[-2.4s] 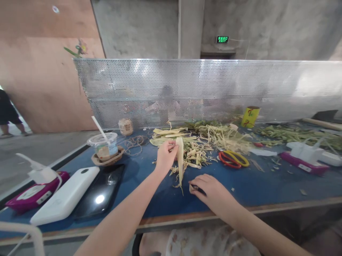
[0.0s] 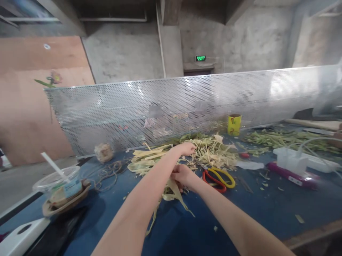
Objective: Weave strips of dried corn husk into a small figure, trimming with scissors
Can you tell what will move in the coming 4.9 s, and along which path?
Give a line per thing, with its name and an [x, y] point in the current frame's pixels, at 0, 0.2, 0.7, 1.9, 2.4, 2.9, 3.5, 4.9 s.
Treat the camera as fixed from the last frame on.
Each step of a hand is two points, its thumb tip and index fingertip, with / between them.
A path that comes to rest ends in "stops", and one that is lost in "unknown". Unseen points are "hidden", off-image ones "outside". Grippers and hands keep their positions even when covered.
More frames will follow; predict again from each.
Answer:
wide pale corn husk leaf: [176, 191] [176, 191] [173, 206] [179, 214] stops
red and yellow scissors: [212, 175] [212, 175] [212, 175] hidden [211, 174] [210, 174] [210, 161] [167, 179]
loose length of twine: [108, 173] [108, 173] [108, 173] [108, 173] [108, 173] [111, 175] [112, 172] [101, 183]
left hand: [197, 136]/[197, 133] [199, 147]/[199, 146] [137, 162]/[137, 158] [122, 171]/[122, 155] [122, 169]/[124, 151] [115, 151]/[106, 136] [118, 140]/[107, 125] [131, 157]/[141, 134]
right hand: [170, 177]/[168, 179] [170, 176]/[168, 177] [165, 210]/[161, 206] unknown

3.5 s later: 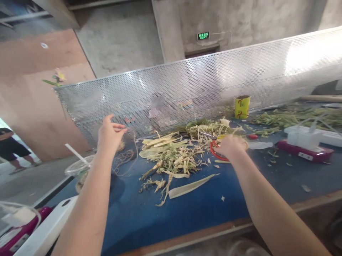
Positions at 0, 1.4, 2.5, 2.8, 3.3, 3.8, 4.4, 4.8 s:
red and yellow scissors: [216, 144] [175, 161] [175, 161] [175, 160] [175, 161] [173, 162] stops
loose length of twine: [126, 156] [116, 163] [118, 162] [123, 161] [122, 162] [120, 162] stops
left hand: [127, 129]/[115, 115] [141, 142]/[147, 121] [142, 144]/[144, 126] [153, 151]/[148, 128] [153, 151]/[150, 129] [152, 151]/[149, 129] [148, 154]/[150, 132] [147, 153]/[150, 133]
right hand: [214, 147]/[228, 142] [176, 168]/[181, 158] [175, 168]/[184, 166] [172, 170]/[182, 167] [171, 171]/[178, 170] [168, 172]/[181, 174] stops

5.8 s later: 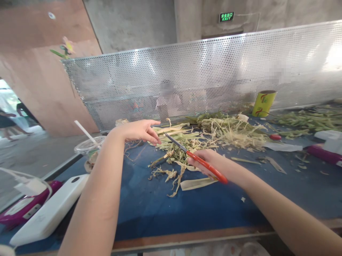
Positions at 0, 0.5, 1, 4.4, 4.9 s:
red and yellow scissors: [191, 154] [191, 155] [190, 157] hidden [194, 146]
plastic drink cup with straw: [91, 151] [91, 151] [91, 151] [275, 123] [303, 137]
left hand: [158, 141]/[162, 122] [158, 144]/[163, 124] [156, 144]/[163, 123] [292, 129]/[262, 104] [323, 146]/[278, 113]

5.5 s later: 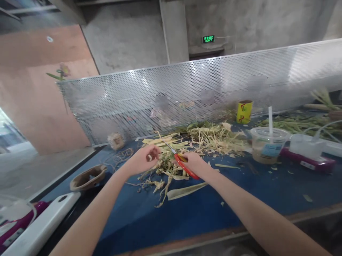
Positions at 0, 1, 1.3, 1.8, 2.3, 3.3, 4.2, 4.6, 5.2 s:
red and yellow scissors: [178, 158] [178, 159] [179, 158] [172, 164] [170, 170] [174, 160] [171, 169] stops
loose length of twine: [123, 157] [119, 159] [119, 159] [119, 164] [119, 171] hidden [111, 162] stops
left hand: [163, 159]/[165, 153] [134, 186]/[146, 166] [133, 181]/[145, 162] [135, 158]/[139, 158] [138, 155]/[140, 154] [142, 156]/[142, 156] [145, 159]/[147, 160] [142, 159]/[146, 157] [138, 158]/[143, 146]
right hand: [173, 163]/[180, 165] [173, 165]/[182, 168] [173, 166]/[180, 166] [173, 156]/[173, 182] [176, 156]/[173, 193] [182, 148]/[174, 179] [175, 158]/[173, 192] [172, 165]/[171, 190] [172, 165]/[172, 188]

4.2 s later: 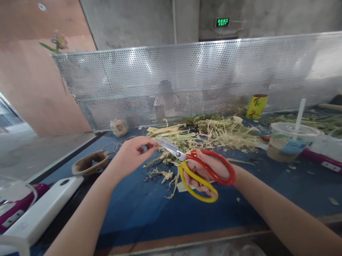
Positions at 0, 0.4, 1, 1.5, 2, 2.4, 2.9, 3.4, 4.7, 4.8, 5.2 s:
red and yellow scissors: [188, 159] [186, 160] [186, 160] [185, 165] [185, 168] [185, 167] [185, 168] [186, 167] stops
loose length of twine: [119, 147] [118, 147] [118, 147] [118, 147] [115, 147] [118, 146] [123, 145] [126, 144] [128, 141] [128, 141] [132, 140]
left hand: [157, 147]/[158, 148] [153, 146]/[156, 145] [150, 145]/[154, 132] [155, 147]/[161, 131] [155, 153]/[159, 128] [153, 152]/[159, 129] [156, 155]/[166, 141] [157, 157]/[167, 141] [154, 156]/[163, 138] [154, 155]/[165, 141] [154, 155]/[160, 162]
right hand: [194, 147]/[190, 184] [190, 155]/[187, 181] [191, 155]/[188, 180] [192, 163]/[190, 185] [193, 169]/[189, 187] [195, 168]/[189, 186] [196, 167]/[192, 191] [197, 163]/[192, 190] [195, 170]/[190, 186] [197, 170]/[192, 187] [200, 166]/[193, 186]

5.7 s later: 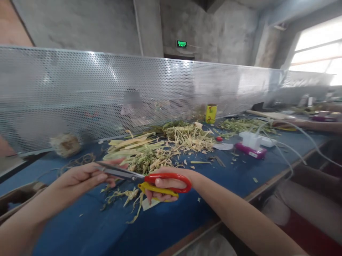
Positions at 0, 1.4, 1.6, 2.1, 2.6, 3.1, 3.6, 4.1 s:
red and yellow scissors: [147, 181] [149, 181] [149, 181] [148, 183] [147, 186] [148, 181] [150, 163] [156, 160]
loose length of twine: [77, 163] [60, 170] [60, 170] [61, 171] [63, 169] [66, 170] [65, 174] [63, 176]
left hand: [107, 177]/[118, 178] [103, 175]/[113, 144] [103, 177]/[110, 142] [106, 180]/[123, 158] [107, 183]/[125, 163] [107, 185]/[122, 163] [115, 170]/[121, 150] [138, 188]/[119, 150]
right hand: [156, 183]/[153, 202] [149, 203]/[153, 192] [149, 202]/[153, 191] [150, 204]/[152, 196] [152, 195]/[149, 201] [150, 193]/[151, 195] [149, 167]/[149, 177] [140, 180]/[153, 166]

